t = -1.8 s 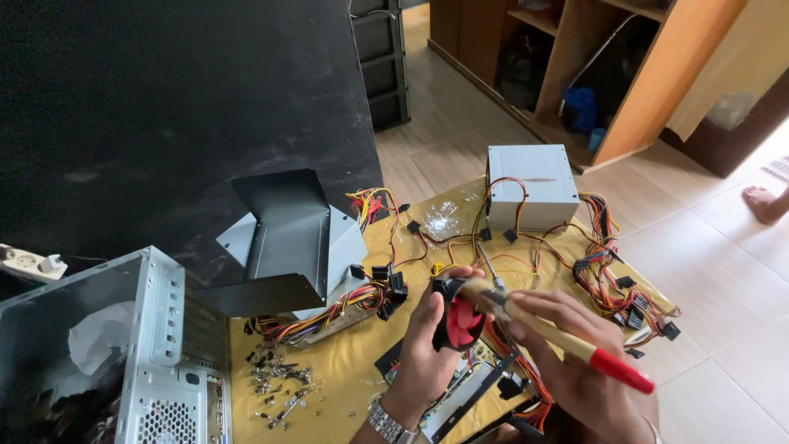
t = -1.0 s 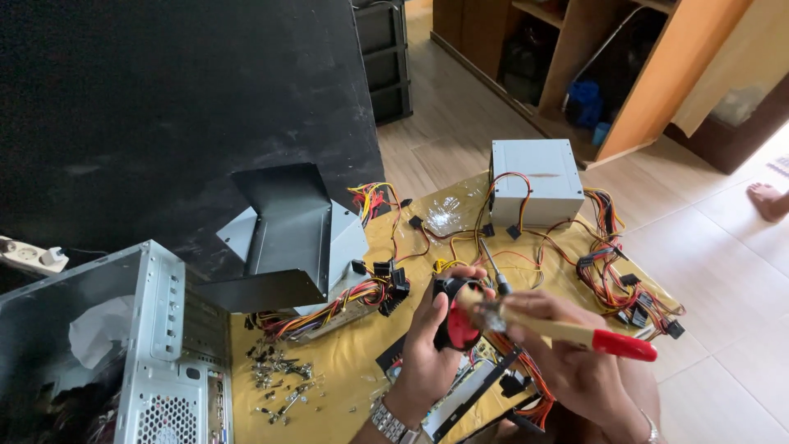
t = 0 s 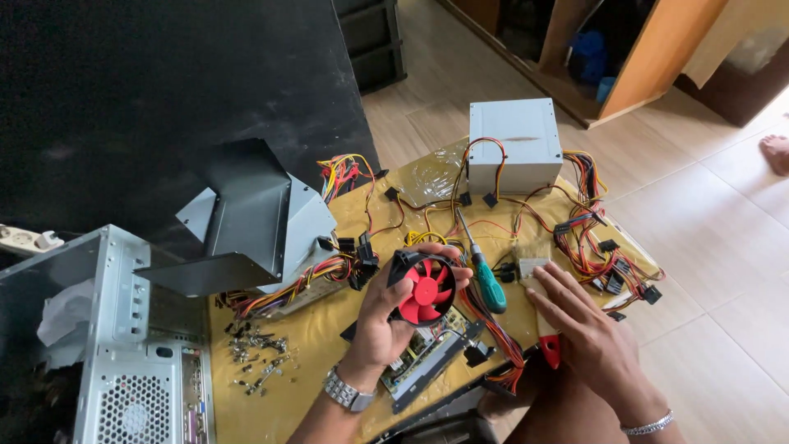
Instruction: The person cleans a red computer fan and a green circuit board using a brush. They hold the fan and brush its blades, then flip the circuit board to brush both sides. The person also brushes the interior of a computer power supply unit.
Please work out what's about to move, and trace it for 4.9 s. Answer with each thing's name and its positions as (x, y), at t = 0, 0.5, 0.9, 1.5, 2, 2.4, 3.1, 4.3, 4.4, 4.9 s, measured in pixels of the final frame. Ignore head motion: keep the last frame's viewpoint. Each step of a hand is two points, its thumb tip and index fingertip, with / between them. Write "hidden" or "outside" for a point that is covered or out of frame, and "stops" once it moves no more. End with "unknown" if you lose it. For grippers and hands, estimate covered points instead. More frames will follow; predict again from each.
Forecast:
red computer fan with black frame: (424, 290) (390, 337) (377, 343) (361, 352) (403, 332) (487, 297) (465, 279) (457, 292) stops
green power supply circuit board: (425, 343) (425, 343) (425, 343) (425, 343) (425, 343) (425, 343) (408, 335) (398, 380) (400, 376) (411, 358)
black metal power supply base tray: (427, 359) (427, 359) (427, 359) (422, 339) (411, 318) (411, 318) (415, 349) (408, 382) (410, 378) (412, 399)
left hand: (409, 280)/(441, 253) (386, 334)/(378, 292) (365, 349)/(348, 322) (346, 353)/(332, 334) (400, 341)/(374, 315) (466, 294)/(456, 259) (378, 358)/(383, 328) (384, 415)/(356, 393) (387, 411)/(360, 393) (408, 358)/(379, 356)
right hand: (571, 321)/(527, 290) (517, 368)/(520, 352) (489, 357)/(494, 345) (482, 350)/(487, 335) (496, 343)/(492, 334) (497, 320)/(515, 267) (458, 354)/(469, 305) (434, 386)/(412, 354) (433, 384)/(414, 366) (452, 415)/(439, 369)

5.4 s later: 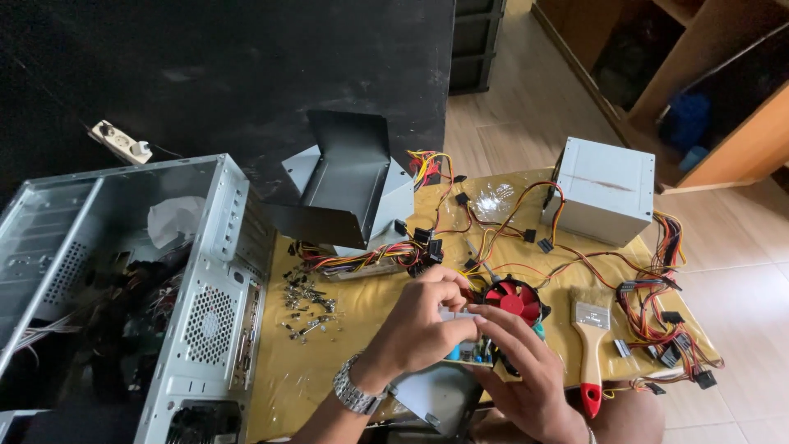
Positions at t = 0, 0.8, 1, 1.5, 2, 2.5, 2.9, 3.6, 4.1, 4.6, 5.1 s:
wooden paintbrush with red handle tip: (590, 348) (590, 348) (590, 348) (604, 347) (616, 346) (627, 335) (508, 383) (483, 322) (485, 373) (519, 293) (458, 347)
green power supply circuit board: (469, 339) (479, 310) (482, 307) (480, 309) (476, 307) (474, 306) (473, 303) (476, 305) (472, 298) stops
left hand: (474, 331)/(448, 332) (461, 399)/(446, 266) (439, 362)/(459, 259) (481, 365)/(467, 248) (464, 363)/(458, 253) (471, 369)/(447, 248) (463, 366)/(449, 253) (460, 360)/(459, 268) (466, 362)/(452, 257) (465, 357)/(447, 259) (465, 360)/(451, 269)
right hand: (469, 367)/(481, 319) (501, 294)/(532, 324) (504, 281)/(530, 305) (546, 308)/(553, 287) (624, 379)/(629, 357) (580, 320)/(583, 308) (477, 382)/(461, 358) (458, 331)/(446, 312) (463, 369)/(459, 356) (487, 317)/(482, 302) (443, 335)/(429, 321)

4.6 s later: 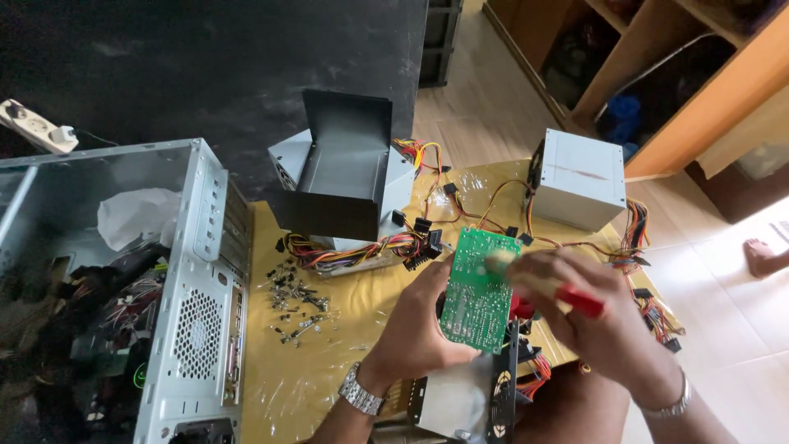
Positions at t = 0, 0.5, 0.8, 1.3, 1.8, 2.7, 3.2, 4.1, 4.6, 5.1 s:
wooden paintbrush with red handle tip: (542, 284) (487, 342) (476, 358) (499, 315) (515, 318) (488, 327) (485, 313) (528, 254) (487, 376) (569, 278)
left hand: (484, 350)/(459, 253) (487, 354)/(465, 263) (486, 357)/(460, 260) (480, 354)/(459, 256) (489, 355)/(465, 251) (485, 355)/(456, 253) (484, 358)/(461, 258) (482, 358)/(475, 268) (488, 359)/(475, 271) (481, 362)/(469, 267)
right hand: (518, 309)/(509, 295) (477, 332)/(460, 318) (467, 348)/(466, 332) (481, 329)/(477, 305) (491, 345)/(480, 308) (486, 332)/(465, 324) (470, 319)/(468, 309) (507, 278)/(489, 268) (480, 367)/(467, 352) (538, 298)/(523, 286)

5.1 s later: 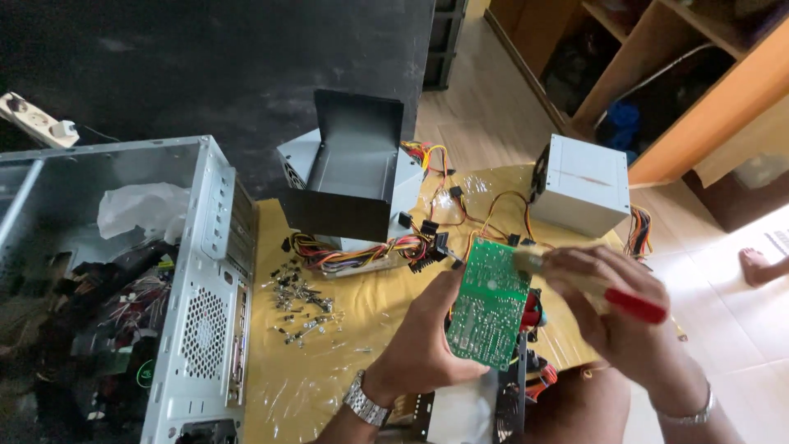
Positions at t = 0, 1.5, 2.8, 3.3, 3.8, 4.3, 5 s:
wooden paintbrush with red handle tip: (582, 282) (574, 277) (484, 416) (557, 372) (490, 357) (516, 385) (489, 383)
green power supply circuit board: (489, 303) (514, 309) (431, 366) (414, 378) (409, 370) (419, 381) (415, 380)
left hand: (491, 366)/(480, 270) (503, 361)/(518, 265) (419, 395)/(388, 335) (417, 389)/(393, 320) (398, 401)/(408, 308) (411, 424)/(412, 315) (415, 428)/(412, 317)
right hand: (550, 302)/(536, 290) (547, 293)/(528, 256) (445, 392)/(466, 367) (543, 347)/(517, 329) (500, 370)/(482, 351) (486, 388)/(484, 376) (479, 384)/(475, 379)

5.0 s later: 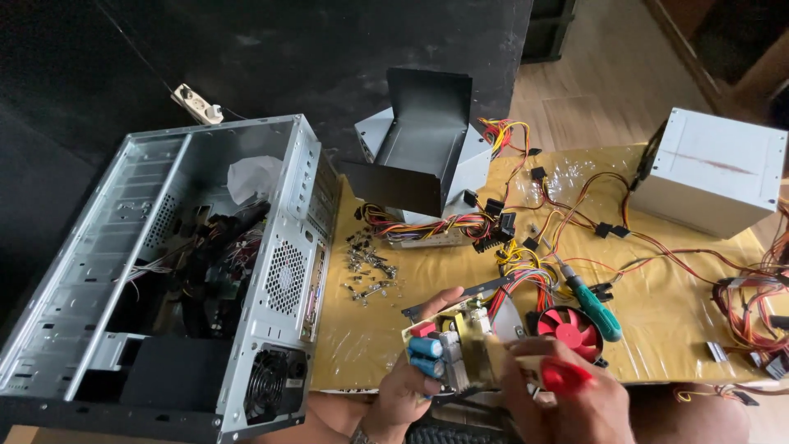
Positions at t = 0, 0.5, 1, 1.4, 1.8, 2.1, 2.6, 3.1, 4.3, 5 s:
wooden paintbrush with red handle tip: (524, 366) (544, 392) (476, 426) (482, 423) (531, 432) (519, 400) (498, 312) (511, 319) (564, 323) (566, 332)
green power supply circuit board: (451, 349) (451, 340) (458, 346) (456, 351) (461, 361) (468, 358) (464, 369) (459, 378) (456, 345) (449, 334)
left hand: (441, 390)/(459, 291) (448, 374)/(459, 286) (405, 324)/(462, 308) (405, 327)/(464, 310) (409, 339)/(472, 305) (412, 348)/(481, 308) (415, 350)/(467, 347) (414, 353)/(467, 291) (397, 312)/(466, 285) (397, 292)/(468, 283)
right hand: (513, 365)/(510, 359) (533, 383)/(536, 381) (476, 418)/(483, 413) (493, 419)/(493, 415) (512, 405)/(526, 394) (512, 384)/(516, 387) (500, 307)/(497, 316) (486, 313)/(501, 319) (561, 325)/(562, 342) (556, 325)/(566, 343)

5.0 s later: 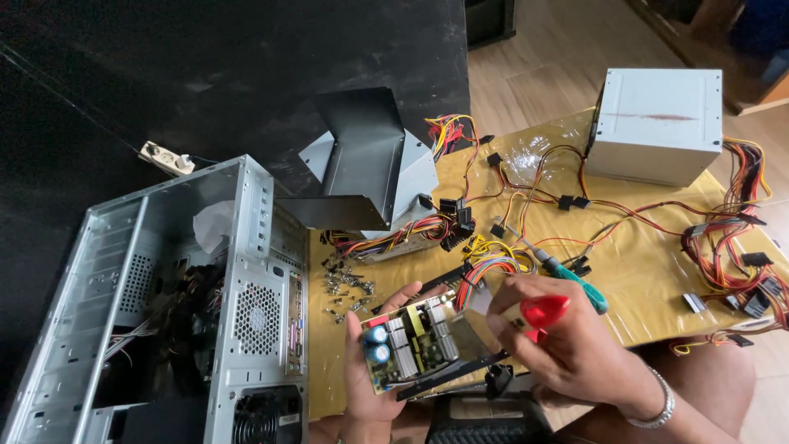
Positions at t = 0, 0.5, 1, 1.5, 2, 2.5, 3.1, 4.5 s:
wooden paintbrush with red handle tip: (508, 322) (514, 350) (526, 324) (524, 299) (521, 312) (520, 297) (484, 375) (507, 382)
left hand: (352, 312)/(423, 287) (350, 288)/(417, 288) (341, 296)/(414, 295) (338, 301)/(413, 296) (338, 304)/(416, 297) (337, 305)/(413, 296) (355, 309)/(422, 295) (356, 316)/(425, 300)
right hand: (495, 317)/(511, 332) (503, 363)/(502, 342) (536, 332)/(518, 329) (530, 317)/(528, 316) (504, 316)/(508, 323) (502, 313)/(500, 317) (470, 370)/(479, 372) (488, 369)/(490, 362)

